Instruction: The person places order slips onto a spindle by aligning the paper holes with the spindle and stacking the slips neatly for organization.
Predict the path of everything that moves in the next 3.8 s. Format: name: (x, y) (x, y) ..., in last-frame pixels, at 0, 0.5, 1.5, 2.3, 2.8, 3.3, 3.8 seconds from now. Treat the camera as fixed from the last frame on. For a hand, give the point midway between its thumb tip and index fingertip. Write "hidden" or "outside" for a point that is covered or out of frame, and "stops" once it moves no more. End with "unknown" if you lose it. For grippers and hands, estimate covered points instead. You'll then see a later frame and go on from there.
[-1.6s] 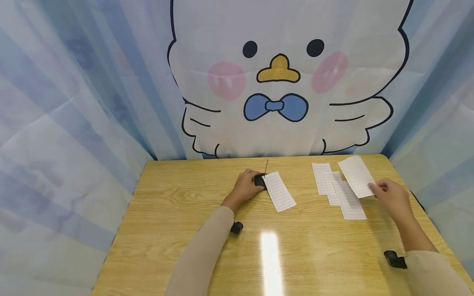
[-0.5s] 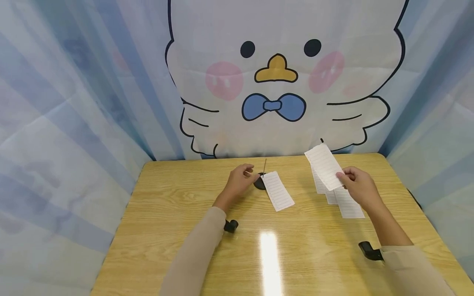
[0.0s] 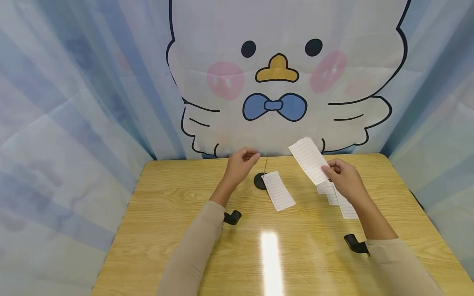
white lined order slip: (310, 160) (294, 161) (287, 163) (286, 167) (285, 170) (284, 172) (283, 175)
left hand: (261, 154) (268, 149) (270, 151) (270, 154) (270, 155) (270, 156) (269, 160)
right hand: (323, 167) (308, 167) (300, 167) (298, 171) (298, 174) (296, 178) (295, 181)

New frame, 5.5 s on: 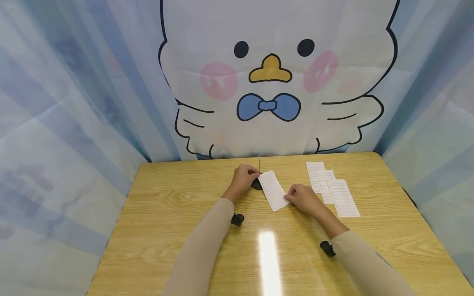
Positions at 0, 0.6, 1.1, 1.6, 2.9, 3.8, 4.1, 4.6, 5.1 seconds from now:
white lined order slip: (343, 198) (343, 198) (343, 198) (343, 198) (341, 198) (342, 194) (347, 188) (342, 181) (331, 174)
right hand: (288, 197) (302, 188) (325, 181) (344, 187) (351, 201) (352, 195) (354, 191) (347, 184) (337, 180)

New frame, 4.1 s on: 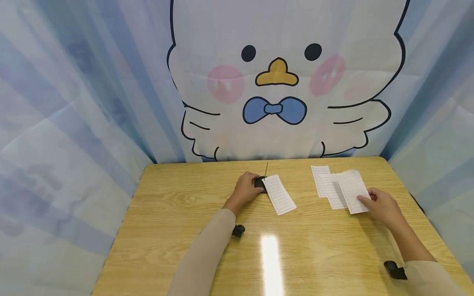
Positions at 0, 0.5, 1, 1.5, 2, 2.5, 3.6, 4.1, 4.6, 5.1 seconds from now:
white lined order slip: (355, 192) (350, 184) (338, 177) (319, 171) (298, 170) (291, 170) (288, 172) (287, 171) stops
left hand: (263, 181) (263, 181) (261, 174) (263, 158) (272, 151) (271, 152) (270, 159) stops
right hand: (361, 195) (354, 189) (343, 183) (325, 178) (306, 176) (297, 175) (299, 175) (298, 175) (297, 177) (296, 180)

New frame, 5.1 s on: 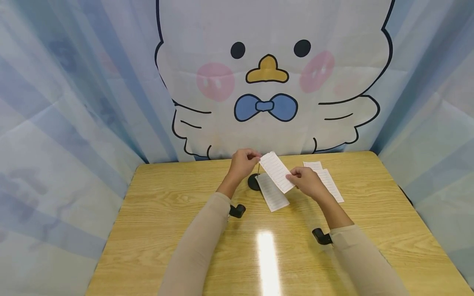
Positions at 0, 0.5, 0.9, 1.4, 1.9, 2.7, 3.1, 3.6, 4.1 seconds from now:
white lined order slip: (278, 172) (275, 179) (274, 184) (274, 188) stops
left hand: (262, 158) (261, 163) (260, 168) (261, 172) (260, 173) (258, 174) (259, 178) stops
right hand: (288, 176) (286, 185) (287, 190) (287, 196) (289, 197) (303, 192) (320, 183) (334, 184) (336, 192)

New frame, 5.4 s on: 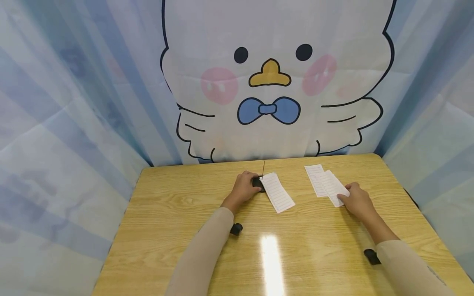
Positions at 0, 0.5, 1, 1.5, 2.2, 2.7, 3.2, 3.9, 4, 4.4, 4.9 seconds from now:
white lined order slip: (335, 188) (337, 184) (340, 178) (328, 173) (314, 160) (304, 153) (291, 151) (284, 153) (284, 154) (284, 159) (284, 163)
left hand: (261, 181) (261, 181) (261, 181) (259, 179) (251, 165) (253, 150) (260, 141) (263, 142) (264, 143) (265, 147) (266, 151)
right hand: (343, 192) (347, 188) (350, 183) (340, 178) (326, 165) (317, 158) (305, 156) (296, 158) (297, 159) (297, 162) (299, 166)

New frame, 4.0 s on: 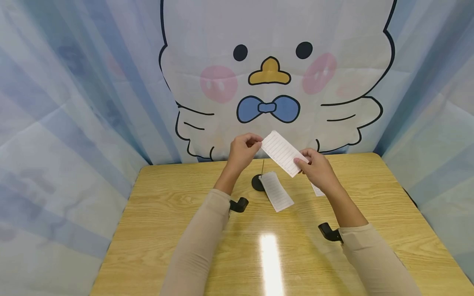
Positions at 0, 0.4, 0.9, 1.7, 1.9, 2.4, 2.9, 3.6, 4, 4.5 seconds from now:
white lined order slip: (284, 153) (283, 158) (284, 162) (285, 167) (284, 167) (283, 168) (283, 168) (282, 170) (281, 171) (280, 176)
left hand: (263, 142) (264, 146) (265, 150) (266, 156) (266, 156) (266, 156) (265, 156) (266, 156) (266, 157) (265, 161)
right hand: (296, 158) (297, 161) (299, 165) (299, 169) (299, 169) (298, 171) (297, 172) (294, 175) (293, 177) (292, 181)

